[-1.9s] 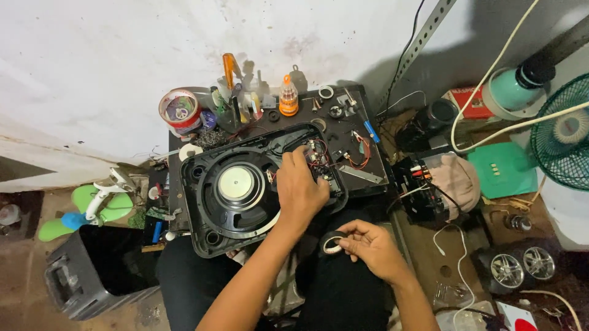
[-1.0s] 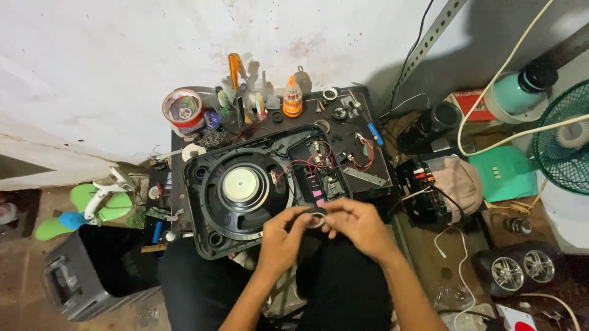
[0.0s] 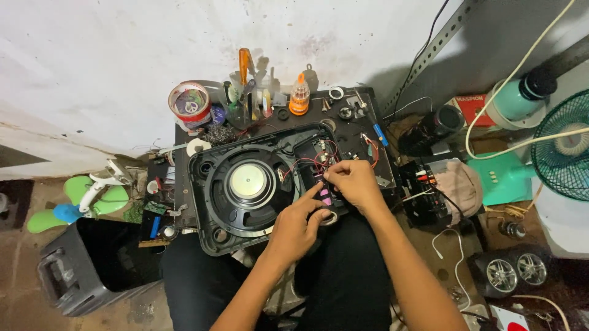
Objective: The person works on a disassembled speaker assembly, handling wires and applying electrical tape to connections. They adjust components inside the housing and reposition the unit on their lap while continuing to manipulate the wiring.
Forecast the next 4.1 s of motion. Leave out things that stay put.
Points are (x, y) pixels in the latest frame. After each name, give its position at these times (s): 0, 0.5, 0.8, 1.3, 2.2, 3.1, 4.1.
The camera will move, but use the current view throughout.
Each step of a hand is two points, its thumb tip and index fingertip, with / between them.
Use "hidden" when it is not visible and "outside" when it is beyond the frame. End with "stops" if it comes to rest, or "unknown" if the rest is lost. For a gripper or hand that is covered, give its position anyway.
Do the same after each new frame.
roll of black electrical tape: (329, 217) (329, 219) (328, 219) (328, 221) (327, 221) (321, 204) (339, 189)
left hand: (328, 211)/(327, 210) (327, 212)/(328, 211) (328, 212)/(328, 210) (327, 213)/(327, 211) (327, 213)/(327, 211) (314, 198)/(321, 195) (319, 183)/(317, 191)
right hand: (327, 175)/(326, 170) (327, 175)/(329, 168) (328, 175)/(328, 169) (328, 176)/(329, 169) (328, 174)/(328, 171) (329, 214)/(325, 195) (348, 189)/(348, 190)

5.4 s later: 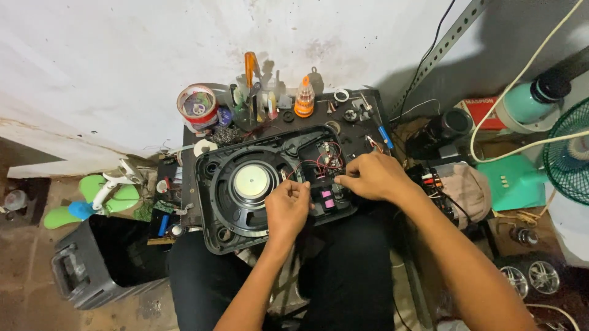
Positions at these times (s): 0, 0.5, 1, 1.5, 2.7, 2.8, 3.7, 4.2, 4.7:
left hand: (306, 184)/(307, 192) (303, 184)/(304, 193) (302, 186)/(304, 194) (310, 186)/(309, 196) (310, 187)/(311, 191) (306, 187)/(307, 184) (335, 200)/(316, 186) (340, 201)/(317, 191) (329, 180)/(311, 170)
right hand: (341, 180)/(357, 191) (342, 178)/(354, 187) (344, 177)/(355, 188) (336, 181)/(351, 189) (334, 180)/(350, 189) (334, 181)/(350, 190) (334, 182)/(349, 191) (334, 183)/(349, 192) (341, 180)/(342, 181)

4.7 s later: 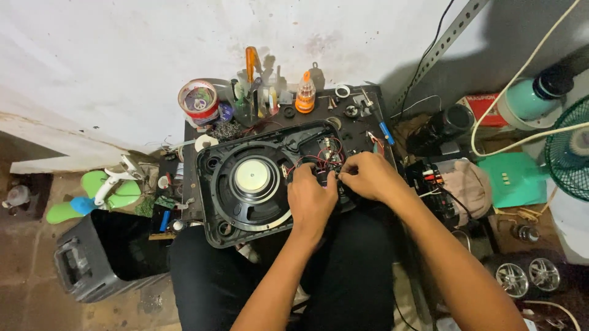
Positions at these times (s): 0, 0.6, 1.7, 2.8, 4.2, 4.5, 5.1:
left hand: (330, 175)/(312, 165) (329, 175)/(309, 165) (331, 177)/(309, 165) (332, 179)/(309, 164) (329, 177)/(312, 162) (328, 177)/(314, 163) (334, 154)/(326, 140)
right hand: (342, 174)/(343, 176) (347, 182)/(342, 176) (351, 176)/(347, 172) (351, 175)/(350, 172) (351, 173)/(345, 170) (352, 171)/(346, 168) (357, 173)/(350, 163)

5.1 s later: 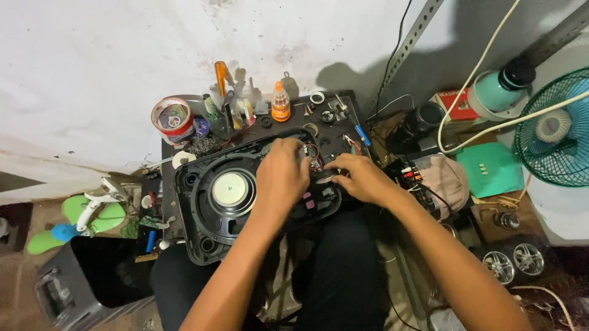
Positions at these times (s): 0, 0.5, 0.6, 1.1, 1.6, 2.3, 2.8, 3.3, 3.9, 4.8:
metal cutter blade: hidden (347, 174) (348, 174) (349, 175) (357, 183) hidden hidden hidden hidden hidden
left hand: (308, 161)/(299, 148) (330, 175)/(323, 166) (331, 174)/(324, 166) (332, 176)/(327, 168) stops
right hand: (334, 178)/(326, 169) (355, 172)/(353, 165) (360, 176)/(362, 170) (356, 181)/(360, 177) (371, 193)/(371, 189) (321, 201)/(323, 203) (320, 198)/(322, 208) (315, 199)/(318, 206) (316, 194)/(322, 196) (319, 193)/(323, 203)

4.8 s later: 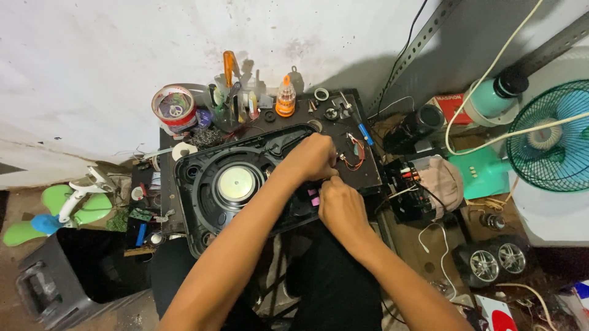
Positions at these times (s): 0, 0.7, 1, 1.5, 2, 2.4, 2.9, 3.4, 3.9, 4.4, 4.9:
roll of black electrical tape: hidden hidden hidden (339, 161) (341, 174) (355, 174) (357, 179) stops
left hand: (335, 173)/(332, 168) (337, 173)/(333, 166) (342, 171)/(339, 164) (339, 155)/(331, 149) (343, 166)/(337, 159) (352, 162)/(349, 152) (304, 205)/(298, 186) (308, 199)/(301, 182) (307, 207)/(299, 187) (295, 235)/(293, 202) (291, 239)/(284, 196)
right hand: (325, 189)/(329, 200) (324, 192)/(330, 201) (328, 193)/(331, 204) (380, 180)/(378, 180) (380, 180)/(380, 179) (364, 172)/(361, 158) (366, 175)/(371, 163) (317, 192)/(314, 178) (319, 190)/(314, 183) (307, 187)/(314, 181) (298, 185)/(315, 189)

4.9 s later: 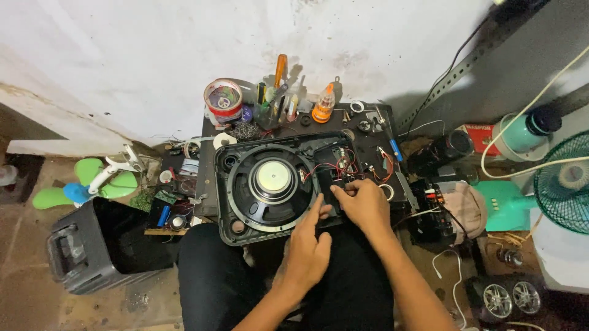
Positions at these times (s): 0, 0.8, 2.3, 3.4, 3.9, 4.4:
left hand: (324, 235)/(320, 194) (220, 197)/(215, 177) (211, 184)/(210, 177) stops
right hand: (332, 188)/(345, 194) (330, 191)/(345, 195) (337, 200)/(342, 209) (340, 181)/(345, 186) (336, 197)/(345, 196) (338, 196)/(344, 194)

